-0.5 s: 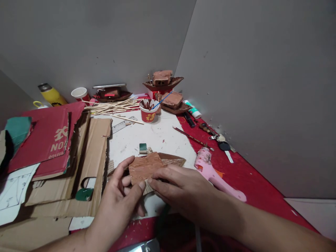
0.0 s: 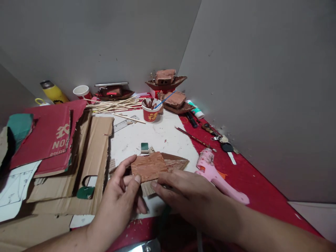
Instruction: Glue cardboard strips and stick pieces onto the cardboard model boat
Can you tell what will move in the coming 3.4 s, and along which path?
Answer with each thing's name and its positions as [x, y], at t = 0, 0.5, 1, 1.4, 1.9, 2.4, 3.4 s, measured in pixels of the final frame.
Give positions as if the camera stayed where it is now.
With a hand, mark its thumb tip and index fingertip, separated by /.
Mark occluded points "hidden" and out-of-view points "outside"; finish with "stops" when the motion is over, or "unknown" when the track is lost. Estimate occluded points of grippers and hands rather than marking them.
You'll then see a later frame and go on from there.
small corrugated cardboard strip: [150, 188] [150, 188] [150, 187] [150, 186] [150, 186] [150, 184] [156, 183]
left hand: [142, 173]/[136, 158] [141, 172]/[136, 158] [141, 173]/[136, 158] [141, 173]/[136, 157] [147, 175]/[136, 156] [151, 178]/[135, 156] [132, 193]/[132, 168]
right hand: [163, 191]/[154, 194] [160, 188]/[157, 197] [161, 193]/[155, 194] [161, 186]/[161, 198] [165, 192]/[154, 190] [163, 192]/[152, 186] [191, 177]/[180, 172]

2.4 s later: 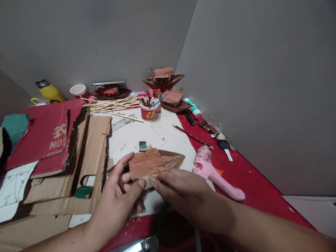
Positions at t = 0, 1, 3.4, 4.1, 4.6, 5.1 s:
small corrugated cardboard strip: [148, 182] [154, 181] [166, 227] [162, 225] [162, 221] [162, 221]
pink hot glue gun: [208, 169] [208, 169] hidden [193, 193] [201, 192] [196, 195]
left hand: [148, 176]/[133, 154] [130, 191]/[129, 167] [142, 225]/[153, 221] [141, 227]/[151, 221] [143, 222]/[151, 216] [143, 225]/[151, 217]
right hand: [161, 190]/[150, 184] [188, 174]/[178, 169] unknown

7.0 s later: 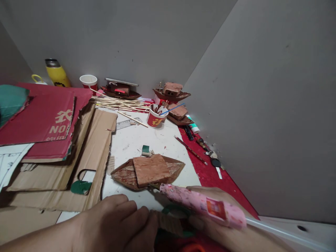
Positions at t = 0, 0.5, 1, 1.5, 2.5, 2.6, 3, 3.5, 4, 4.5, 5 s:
small corrugated cardboard strip: [170, 225] [166, 202] [162, 189] [168, 184] [157, 185] stops
pink hot glue gun: hidden [219, 197] [227, 195] [217, 184] stops
left hand: [151, 226]/[157, 220] [138, 225]/[154, 206] [137, 215]/[153, 195] [141, 206]/[155, 184] [148, 187]/[139, 157] [149, 188]/[140, 157] [152, 190]/[142, 158] [159, 190]/[143, 159] [156, 190]/[145, 159] [152, 189]/[143, 162] [152, 189]/[141, 162]

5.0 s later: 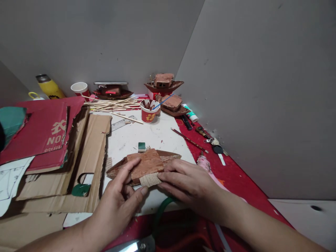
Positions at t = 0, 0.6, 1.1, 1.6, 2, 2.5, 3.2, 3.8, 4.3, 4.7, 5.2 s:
left hand: [145, 186]/[136, 160] [145, 186]/[137, 160] [146, 186]/[138, 160] [147, 184]/[136, 159] [147, 183]/[137, 158] [146, 183]/[137, 159] [146, 184]/[138, 160] [148, 188]/[138, 162] [144, 185]/[140, 162] [142, 179]/[142, 163] [141, 177]/[141, 163]
right hand: [161, 182]/[159, 184] [160, 183]/[159, 180] [158, 182]/[159, 181] [158, 183]/[157, 177] [160, 181]/[157, 177] [158, 180]/[161, 180] [158, 182]/[161, 182] [161, 182]/[155, 181] [163, 185]/[153, 183] [161, 187]/[156, 190] [160, 188]/[150, 185]

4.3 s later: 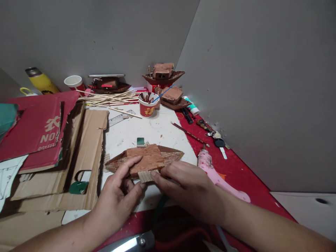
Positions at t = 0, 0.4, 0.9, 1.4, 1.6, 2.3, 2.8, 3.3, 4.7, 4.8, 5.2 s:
left hand: [143, 182]/[138, 159] [140, 176]/[140, 159] [139, 174]/[139, 159] [139, 174]/[141, 158] [140, 173]/[141, 158] [139, 173]/[140, 157] [148, 183]/[139, 157] [148, 182]/[139, 157] [146, 179]/[137, 155] [146, 179]/[137, 155] [147, 182]/[134, 154]
right hand: [161, 182]/[152, 180] [160, 184]/[155, 187] [159, 184]/[148, 182] [160, 183]/[145, 181] [158, 183]/[148, 182] [160, 184]/[152, 182] [159, 184]/[152, 181] [159, 184]/[150, 180] [160, 173]/[157, 176] [161, 173]/[156, 176] [167, 173]/[162, 168]

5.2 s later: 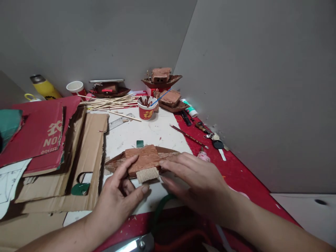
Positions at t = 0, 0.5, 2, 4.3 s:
brown cardboard model boat: [143, 160] [143, 160] [147, 160] [137, 173]
small corrugated cardboard strip: [148, 174] [148, 174] [148, 174] [138, 182]
left hand: [146, 184]/[134, 157] [145, 181]/[131, 154] [141, 180]/[153, 174] [125, 185]/[116, 167]
right hand: [165, 175]/[160, 170] [171, 167]/[164, 165] [162, 171]/[150, 153] [149, 189]/[140, 191]

